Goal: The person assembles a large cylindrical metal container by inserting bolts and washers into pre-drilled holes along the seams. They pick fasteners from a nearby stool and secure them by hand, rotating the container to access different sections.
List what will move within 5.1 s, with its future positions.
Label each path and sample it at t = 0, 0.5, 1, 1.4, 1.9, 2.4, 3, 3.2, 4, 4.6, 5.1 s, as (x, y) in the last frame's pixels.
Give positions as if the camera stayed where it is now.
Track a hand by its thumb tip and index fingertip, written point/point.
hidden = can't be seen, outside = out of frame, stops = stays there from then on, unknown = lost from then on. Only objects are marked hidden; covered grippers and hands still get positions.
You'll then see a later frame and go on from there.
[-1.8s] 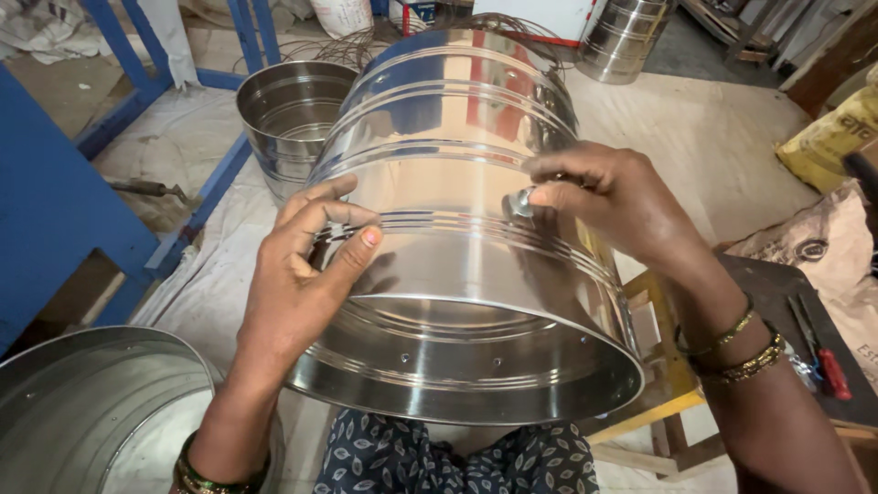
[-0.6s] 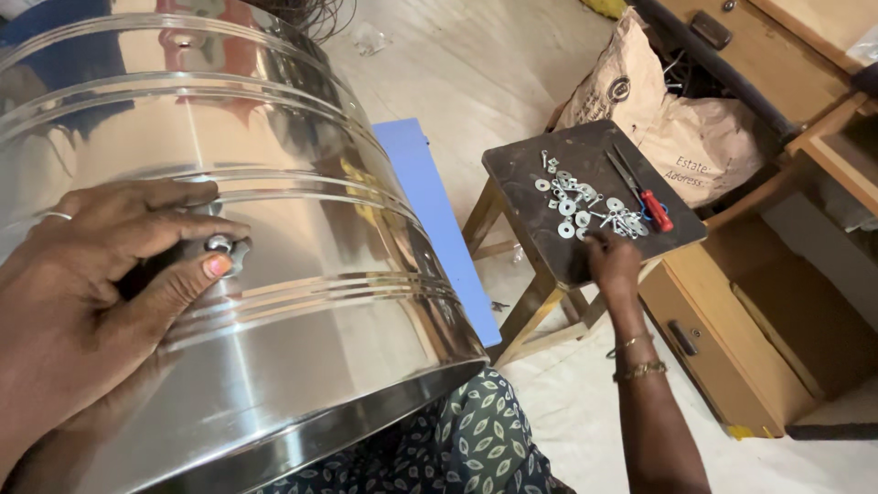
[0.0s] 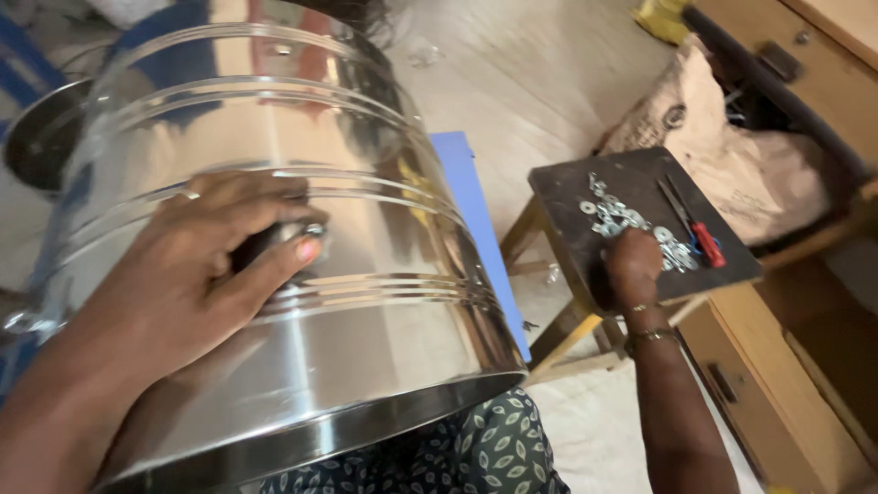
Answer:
large ribbed steel container: (274, 240) (240, 258) (240, 265) (282, 245) (274, 250) (261, 258) (273, 253) (268, 254) stops
eye bolt with washer: (311, 239) (310, 243) (338, 205) (309, 210) (288, 212) (298, 217) (300, 220) (298, 219) (300, 226) (294, 226) (294, 221)
small metal screw: (636, 241) (637, 215) (366, 401) hidden hidden hidden hidden hidden hidden hidden hidden
left hand: (309, 253)/(313, 223) (308, 237)/(314, 216) (343, 226)/(328, 198) (312, 234)/(292, 205) (294, 234)/(276, 209) (304, 237)/(287, 209) (306, 242)/(287, 215) (307, 242)/(285, 221) stops
right hand: (608, 246)/(625, 244) (639, 221)/(652, 224) (381, 406)/(366, 398) (425, 263)/(412, 253) (379, 276)/(360, 255) (360, 307)/(352, 277) (383, 277)/(363, 266) (385, 272)/(360, 261) (368, 311)/(356, 279) (383, 274)/(355, 254) (388, 281)/(362, 261)

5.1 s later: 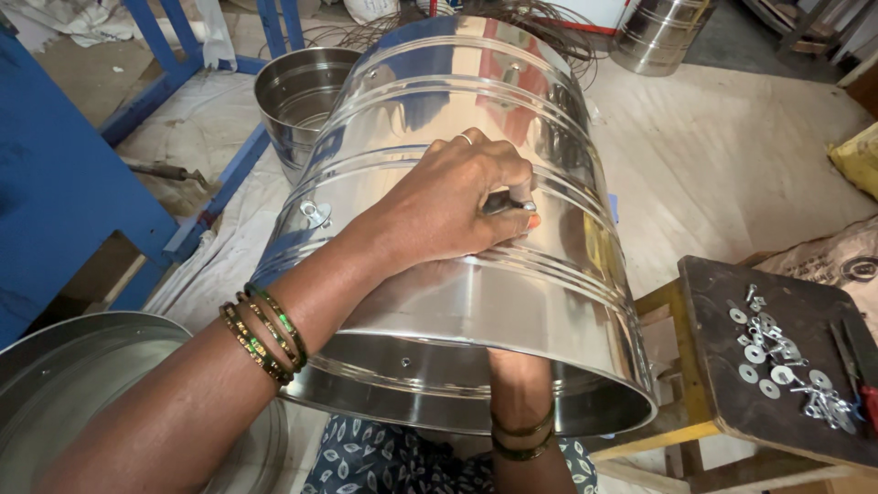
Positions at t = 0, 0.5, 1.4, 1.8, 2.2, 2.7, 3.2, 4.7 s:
right hand: (535, 291)/(517, 264) (545, 291)/(525, 261) (541, 289)/(523, 266) (534, 285)/(518, 263) (538, 279)/(517, 255) (524, 270)/(507, 252) (518, 287)/(504, 262) (529, 279)/(511, 257)

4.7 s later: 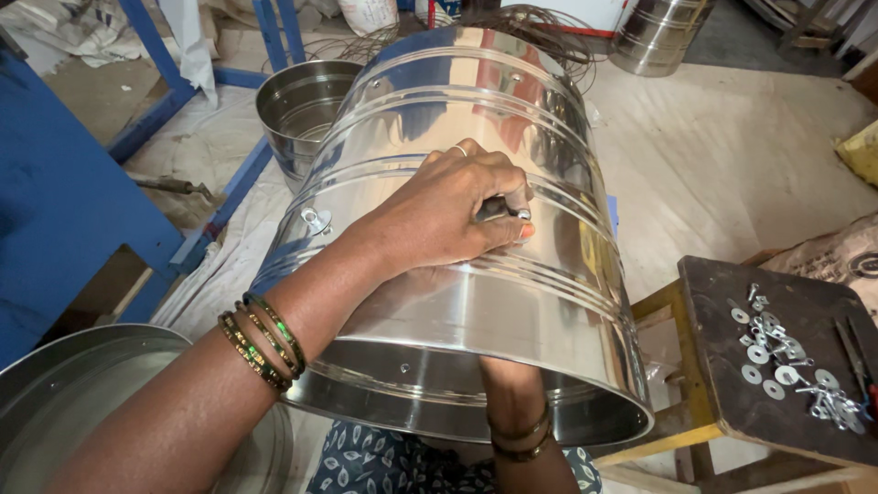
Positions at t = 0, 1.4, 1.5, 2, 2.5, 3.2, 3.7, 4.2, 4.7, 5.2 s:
right hand: (524, 282)/(505, 261) (523, 283)/(505, 261) (522, 284)/(503, 262) (524, 289)/(503, 265) (527, 284)/(508, 265) (531, 285)/(510, 263) (540, 294)/(518, 270) (539, 295)/(516, 271) (537, 294)/(515, 265) (522, 291)/(510, 256)

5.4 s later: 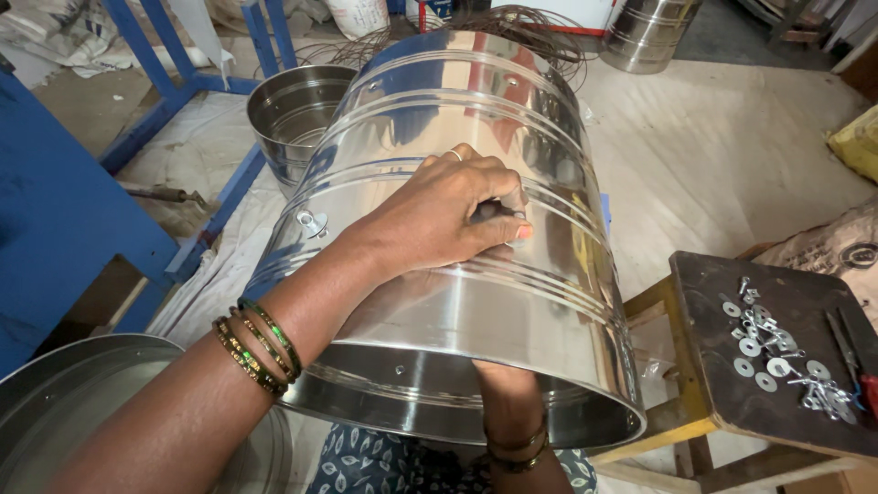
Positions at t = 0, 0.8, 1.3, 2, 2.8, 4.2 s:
large ribbed steel container: (450, 240) (453, 235) (455, 241) (468, 258) stops
right hand: (489, 299)/(492, 255) (515, 272)/(501, 254) (524, 302)/(524, 269) (551, 285)/(535, 266) (543, 300)/(528, 277) (523, 299)/(514, 267)

